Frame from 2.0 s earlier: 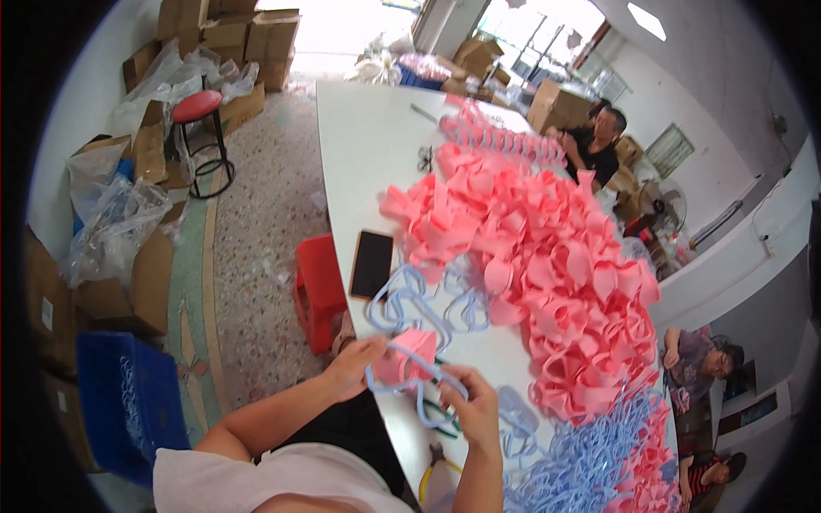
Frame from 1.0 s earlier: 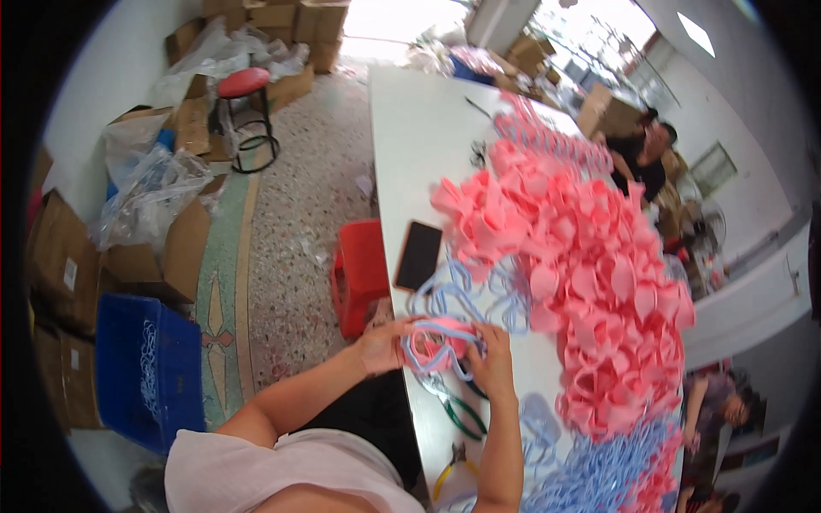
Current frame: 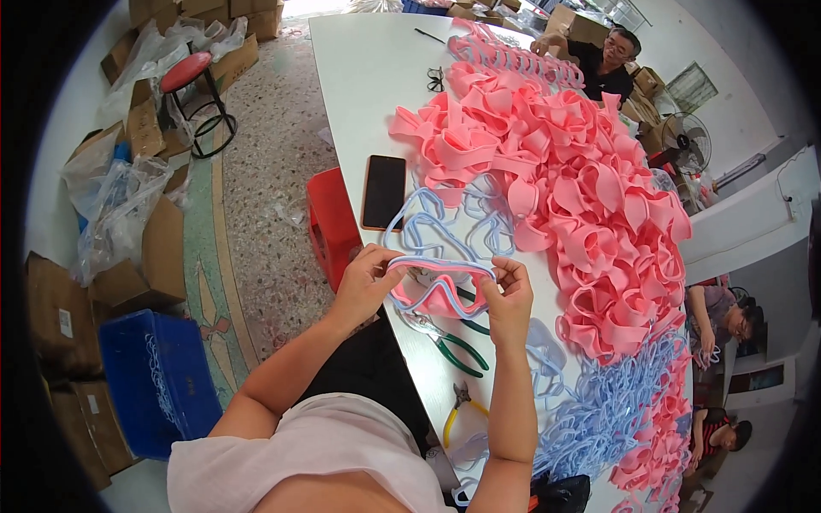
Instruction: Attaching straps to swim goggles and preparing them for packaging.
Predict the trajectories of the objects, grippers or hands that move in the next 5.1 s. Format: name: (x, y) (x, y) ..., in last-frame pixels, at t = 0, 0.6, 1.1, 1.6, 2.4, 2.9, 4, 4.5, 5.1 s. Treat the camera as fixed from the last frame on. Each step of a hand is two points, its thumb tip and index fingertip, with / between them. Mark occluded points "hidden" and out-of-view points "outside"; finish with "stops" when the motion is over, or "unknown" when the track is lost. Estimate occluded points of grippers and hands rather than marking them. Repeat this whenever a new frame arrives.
pink goggle skirt: (439, 287) (448, 310) (459, 306) (458, 304) (476, 320) (468, 316) (465, 346) (452, 311) (435, 311)
light blue goggle frame: (440, 285) (448, 310) (458, 311) (458, 304) (476, 319) (468, 317) (467, 344) (454, 308) (438, 309)
thin light blue retaining ring: (549, 374) (549, 374) (549, 374) (549, 374) (549, 374) (549, 374) (549, 374) (526, 366) (515, 388)
left hand: (402, 271)/(404, 253) (417, 285)/(426, 271) (411, 278)/(417, 263) (415, 273)/(419, 258) (433, 287)/(438, 274) (426, 285)/(432, 271) (444, 361)/(458, 294) (436, 326)/(425, 259) (416, 327)/(406, 259)
right hand: (481, 279)/(490, 262) (482, 298)/(491, 290) (544, 316)/(508, 285) (458, 362)/(465, 294) (454, 342)/(474, 290) (468, 365)/(481, 304) (526, 356)/(535, 339) (531, 395)/(541, 386) (537, 346)/(545, 334)

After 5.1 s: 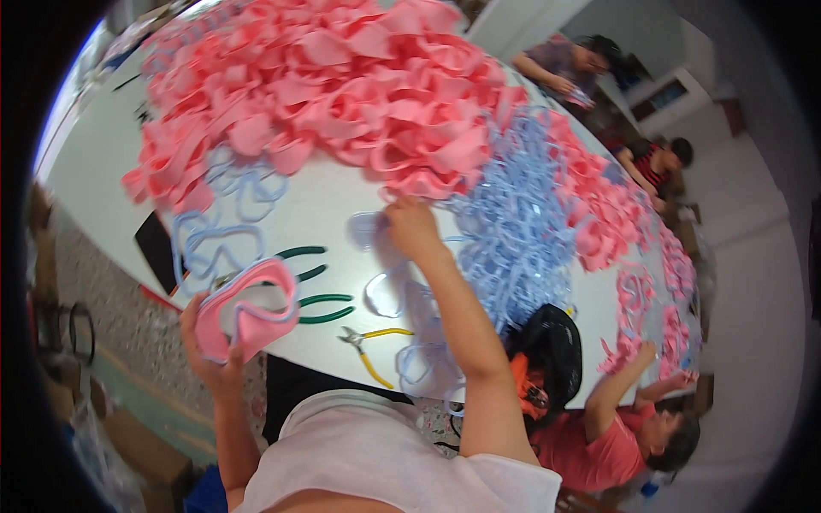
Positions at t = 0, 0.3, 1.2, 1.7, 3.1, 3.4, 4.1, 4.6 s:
pink goggle skirt: (246, 312) (256, 307) (307, 294) (312, 311) (307, 294) (319, 278) (304, 274) (296, 267)
light blue goggle frame: (246, 308) (256, 305) (307, 295) (311, 314) (306, 292) (318, 277) (303, 271) (295, 265)
clear goggle lens: (378, 231) (399, 208) (299, 293) (303, 310) (300, 288) (312, 272) (297, 266) (288, 260)
left hand: (237, 345)/(195, 296) (255, 334)/(206, 286) (340, 338)/(271, 301) (339, 349)/(286, 333) (298, 300)/(301, 287) (257, 290)/(270, 260) (266, 280)/(251, 236) (270, 291)/(247, 228)
right hand: (391, 229)/(389, 213) (397, 201)/(393, 185) (338, 292)/(304, 272) (334, 309)/(312, 276) (321, 281)/(321, 264) (332, 266)/(334, 251) (348, 269)/(351, 242) (344, 264)/(349, 239)

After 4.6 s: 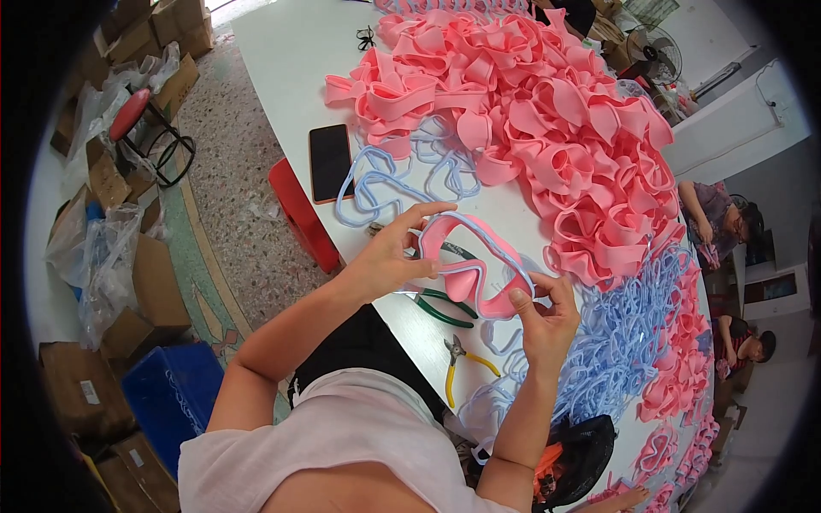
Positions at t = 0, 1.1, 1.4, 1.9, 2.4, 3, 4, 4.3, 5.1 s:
pink goggle skirt: (473, 267) (460, 280) (452, 290) (453, 291) (429, 272) (421, 268) (393, 266) (392, 266) (435, 321)
light blue goggle frame: (473, 264) (460, 280) (452, 288) (453, 289) (431, 270) (422, 266) (394, 262) (393, 263) (432, 321)
clear goggle lens: (476, 258) (462, 272) (453, 281) (454, 283) (434, 265) (426, 260) (395, 257) (395, 257) (430, 318)
thin light blue retaining ring: hidden hidden hidden hidden hidden (646, 337) (480, 335) (478, 335) (430, 318)
left hand: (441, 270)/(452, 207) (432, 266)/(440, 222) (422, 315)/(447, 260) (424, 311)/(441, 257) (410, 295)/(404, 237) (398, 289)/(391, 227) (381, 286)/(363, 235) (383, 286)/(365, 235) (417, 358)/(415, 292)
right hand: (510, 291)/(526, 275) (509, 291)/(520, 267) (496, 302)/(506, 273) (489, 327)/(496, 315) (571, 317)/(586, 303) (649, 325)/(651, 331) (501, 319)/(512, 314) (497, 334)/(507, 336) (473, 314)/(468, 295)

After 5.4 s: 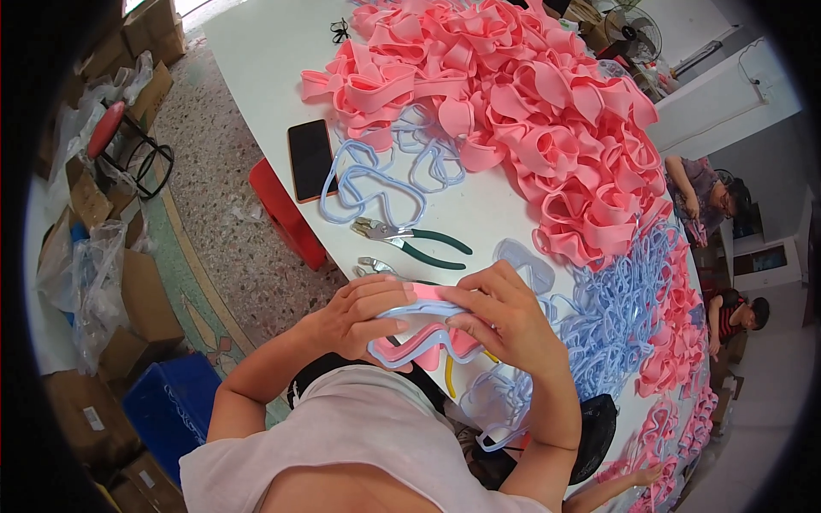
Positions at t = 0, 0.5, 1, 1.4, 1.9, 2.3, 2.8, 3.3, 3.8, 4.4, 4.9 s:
pink goggle skirt: (426, 328) (430, 309) (421, 310) (378, 279) (359, 271) (354, 271) (370, 291) (371, 283) (356, 277) (373, 272) (361, 242)
light blue goggle frame: (426, 331) (428, 313) (421, 316) (376, 287) (360, 280) (355, 283) (369, 299) (366, 291) (357, 281) (371, 273) (362, 245)
clear goggle lens: (423, 328) (428, 316) (421, 321) (378, 291) (364, 284) (359, 287) (370, 302) (367, 293) (358, 285) (372, 272) (363, 243)
thin light blue retaining ring: (423, 333) (428, 315) (420, 320) (372, 289) (358, 283) (353, 286) (368, 302) (364, 293) (355, 283) (369, 273) (360, 245)
green-handled slip-joint pliers: (391, 273) (391, 273) (391, 273) (391, 273) (419, 299) (440, 278) (413, 290) (403, 287) (436, 274) (450, 254) (455, 266)
left hand: (412, 364)/(404, 324) (420, 327)/(428, 296) (405, 324)/(410, 302) (355, 299)/(355, 279) (340, 291)/(338, 269) (336, 295)/(333, 272) (361, 313)/(362, 290) (359, 302)/(355, 278) (338, 286)/(332, 268) (363, 272)/(363, 257) (345, 241)/(341, 215)
right hand: (454, 322)/(454, 297) (444, 328)/(448, 303) (437, 327)/(439, 305) (457, 296)/(463, 270) (444, 308)/(443, 290) (507, 293)/(499, 263) (479, 272)/(484, 258) (471, 268)/(474, 252) (496, 257)/(498, 236) (505, 242)/(501, 229) (507, 282)/(490, 251)

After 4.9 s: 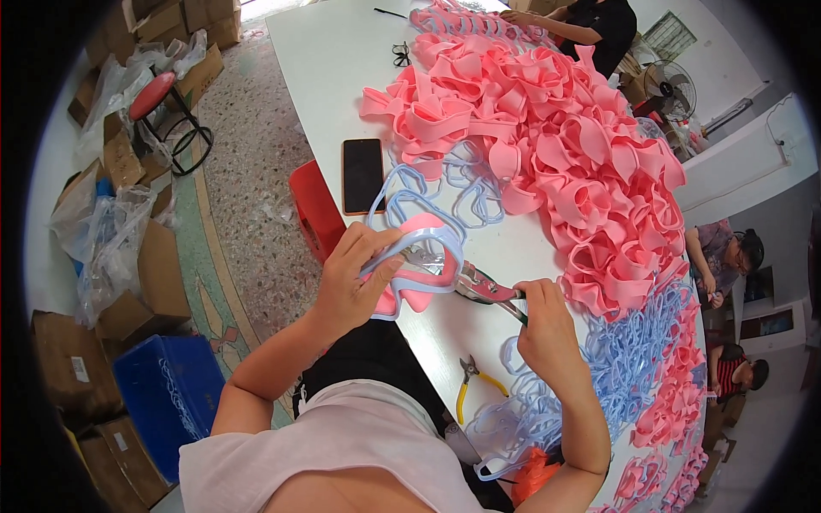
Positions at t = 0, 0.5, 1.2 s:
pink goggle skirt: (410, 263) (413, 262) (393, 235)
light blue goggle frame: (410, 265) (413, 265) (386, 235)
clear goggle lens: (412, 264) (414, 264) (381, 235)
thin light blue retaining ring: (409, 265) (412, 265) (382, 235)
green-handled slip-joint pliers: (505, 296) (510, 294) (493, 310)
left hand: (396, 259)/(395, 235) (401, 263)/(399, 241) (355, 220)/(349, 205)
right hand: (532, 320)/(522, 289) (534, 310)/(536, 300) (523, 324)/(515, 297)

